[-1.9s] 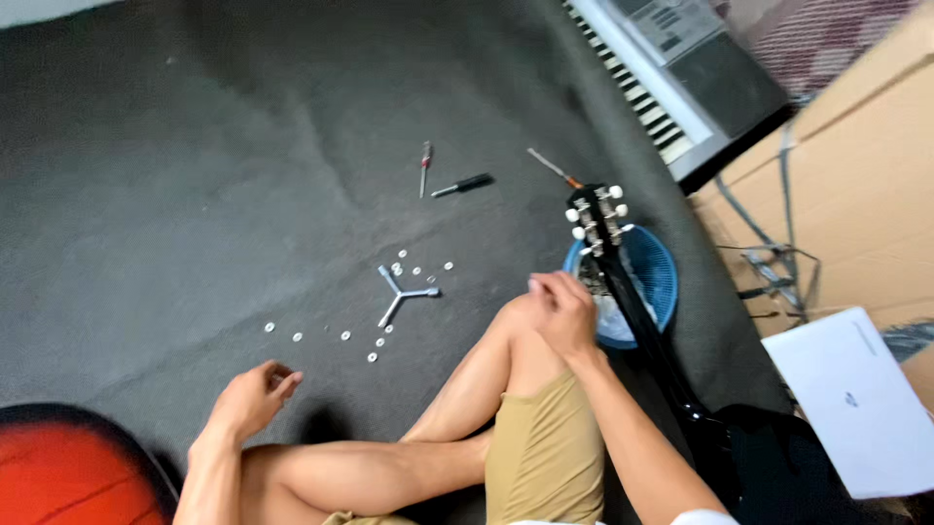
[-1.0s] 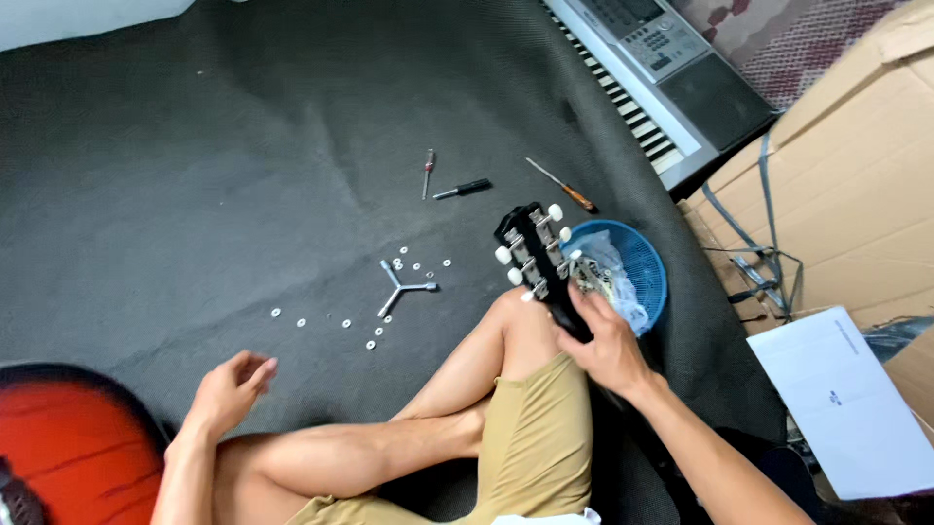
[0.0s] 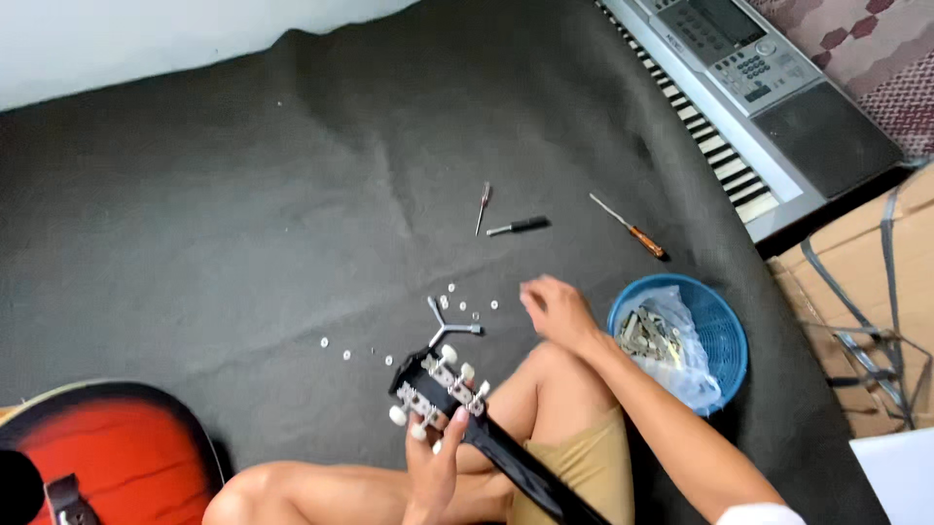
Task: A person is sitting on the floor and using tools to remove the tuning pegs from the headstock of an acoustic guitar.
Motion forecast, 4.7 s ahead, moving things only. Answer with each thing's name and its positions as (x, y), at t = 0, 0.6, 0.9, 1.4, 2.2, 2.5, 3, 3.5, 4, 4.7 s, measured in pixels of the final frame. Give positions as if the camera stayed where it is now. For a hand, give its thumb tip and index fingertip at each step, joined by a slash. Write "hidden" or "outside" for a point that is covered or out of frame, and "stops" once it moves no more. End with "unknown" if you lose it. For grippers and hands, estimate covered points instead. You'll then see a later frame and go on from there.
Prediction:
black acoustic guitar: (493, 442) (507, 432) (491, 456) (486, 475) (484, 477) (477, 475) stops
black-handled screwdriver: (520, 226) (514, 234) (526, 280) (508, 389) (440, 451) (431, 447) (432, 447) (413, 451) (414, 452) (397, 458)
left hand: (460, 411)/(448, 381) (461, 410)/(458, 404) (443, 420)/(444, 413) (442, 414)/(428, 400) (427, 426)/(426, 395) (421, 401)/(428, 393) (422, 404)/(430, 401) stops
right hand: (522, 297)/(522, 303) (527, 247)/(525, 235) (527, 291)/(525, 277) (520, 386)/(521, 371) (456, 451)/(462, 446) (447, 441)/(454, 438) (451, 449)/(456, 442) (438, 448)/(442, 444) (429, 451)/(444, 442) (422, 463)/(435, 466)

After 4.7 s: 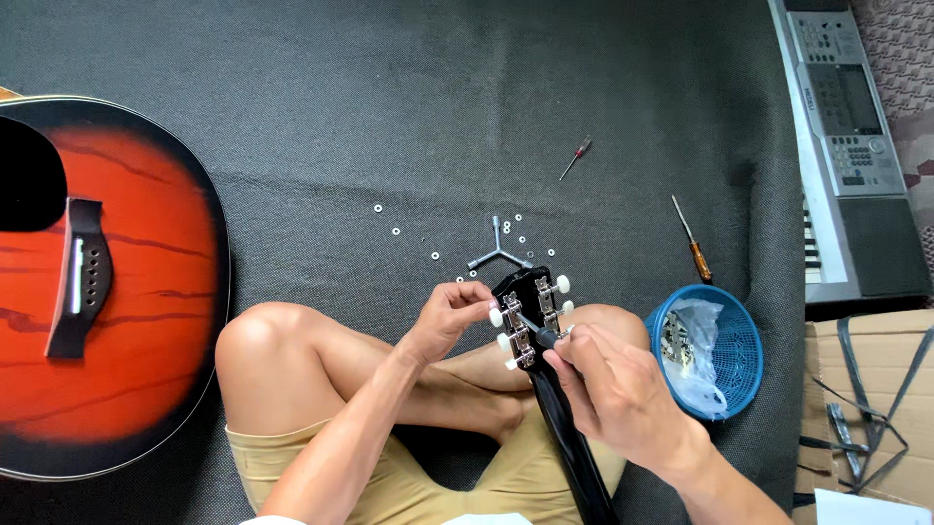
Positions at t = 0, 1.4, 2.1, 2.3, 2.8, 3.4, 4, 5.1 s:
black acoustic guitar: (546, 386) (525, 315) (546, 390) (547, 388) (547, 398) (542, 390) (541, 390) (530, 367)
black-handled screwdriver: (544, 337) (527, 330) (517, 327) (532, 327) (554, 342) (545, 340) (548, 339) (552, 345)
right hand: (555, 353)/(563, 362) (598, 347)/(567, 389) (554, 347)/(569, 373) (582, 339)/(573, 391) (536, 346)/(571, 351) (555, 354)/(553, 347) (557, 347)/(560, 336) (547, 355)/(562, 327)

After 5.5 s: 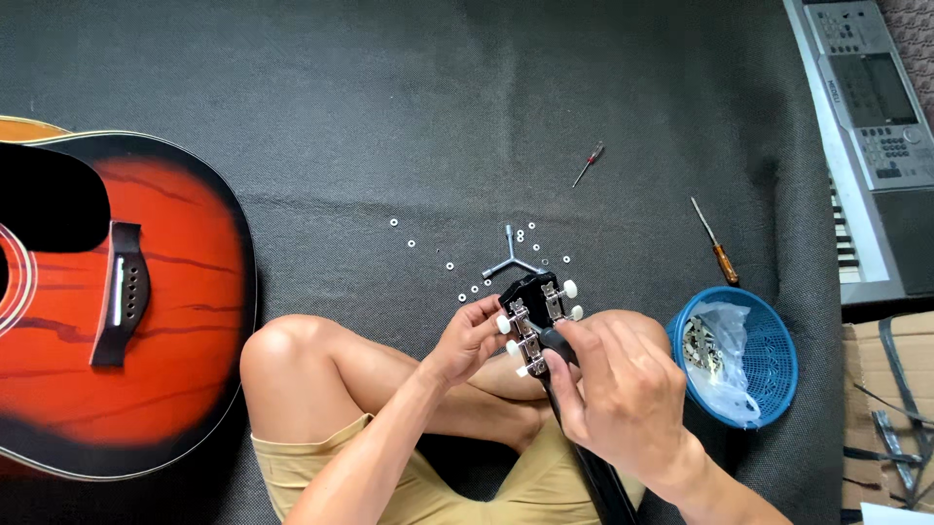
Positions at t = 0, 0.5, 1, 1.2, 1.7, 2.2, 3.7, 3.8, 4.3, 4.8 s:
black acoustic guitar: (549, 385) (551, 390) (551, 390) (540, 365) (551, 390) (547, 382) (550, 388) (547, 383) (544, 377) (552, 389)

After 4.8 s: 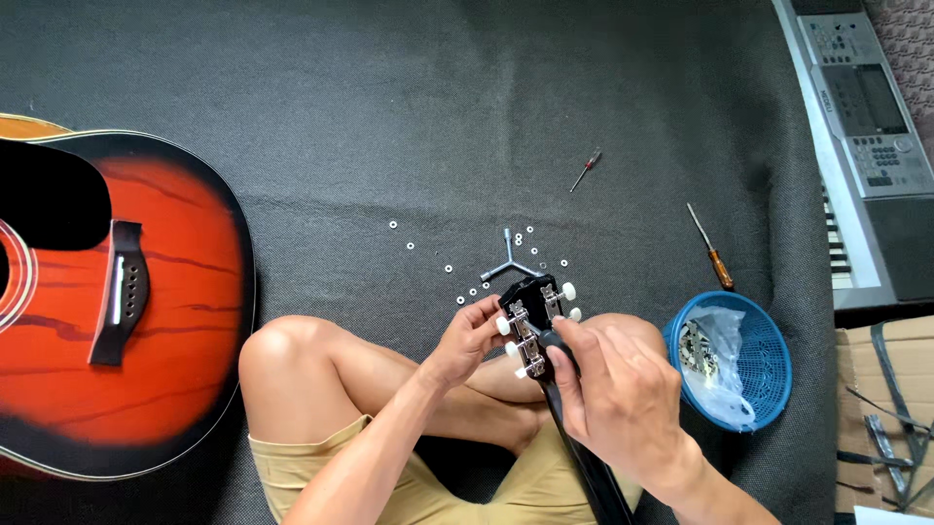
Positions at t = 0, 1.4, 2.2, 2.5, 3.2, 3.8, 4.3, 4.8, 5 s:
left hand: (510, 316)/(509, 318) (506, 314)/(507, 319) (505, 313)/(504, 322) (505, 312)/(505, 321) (506, 312)/(506, 321) (505, 310)/(507, 321) (502, 310)/(504, 333) (522, 331)/(513, 319) (525, 329)/(512, 319)
right hand: (555, 346)/(563, 319) (555, 365)/(551, 331) (561, 357)/(554, 327) (554, 361)/(548, 329) (559, 347)/(565, 330) (558, 359)/(559, 327) (557, 351)/(572, 323) (566, 357)/(565, 337) (562, 357)/(557, 333)

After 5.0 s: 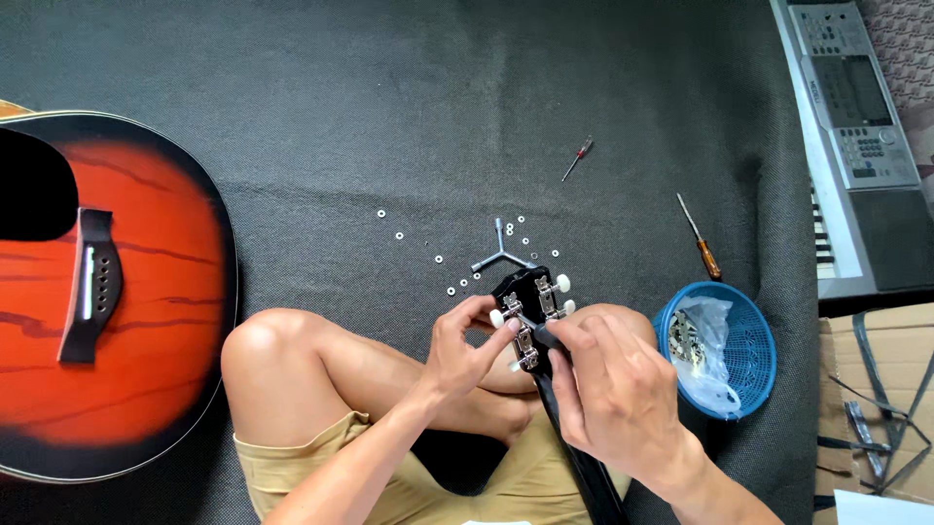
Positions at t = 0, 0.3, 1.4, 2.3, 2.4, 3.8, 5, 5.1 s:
right hand: (557, 351)/(552, 327) (556, 348)/(548, 333) (556, 343)/(561, 317) (559, 341)/(562, 314) (561, 342)/(559, 317) (559, 348)/(554, 318) (554, 339)/(562, 305) (560, 341)/(559, 309)

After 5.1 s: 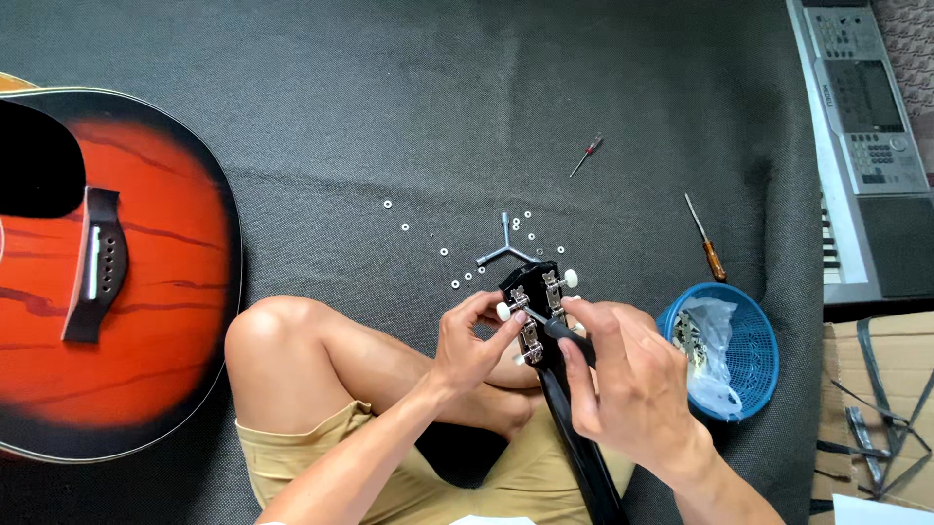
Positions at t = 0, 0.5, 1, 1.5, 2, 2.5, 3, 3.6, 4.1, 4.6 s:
black acoustic guitar: (555, 385) (552, 383) (554, 383) (554, 383) (554, 383) (556, 376) (573, 385) (580, 385) (571, 337) (571, 337)
black-handled screwdriver: (559, 331) (557, 330) (553, 329) (560, 328) (571, 329) (577, 336) (627, 331) (640, 300) (593, 376) (591, 381)
small metal tuning peg post: hidden hidden (466, 285) (452, 307) hidden hidden hidden hidden (506, 305) (506, 305)
left hand: (521, 315)/(510, 304) (503, 303)/(509, 307) (466, 270)/(475, 279) (445, 299)/(447, 305) (460, 292)/(467, 292) (524, 313)/(532, 307) (531, 310)/(523, 315) (539, 312)/(526, 307) (527, 356)/(533, 357) (542, 377)/(553, 359)
right hand: (571, 336)/(571, 304) (566, 335)/(571, 302) (569, 329)/(565, 298) (572, 326)/(567, 298) (583, 334)/(572, 300) (584, 343)/(581, 317) (652, 335)/(641, 321) (659, 325)/(626, 298) (543, 369)/(546, 348) (555, 379)/(553, 368)

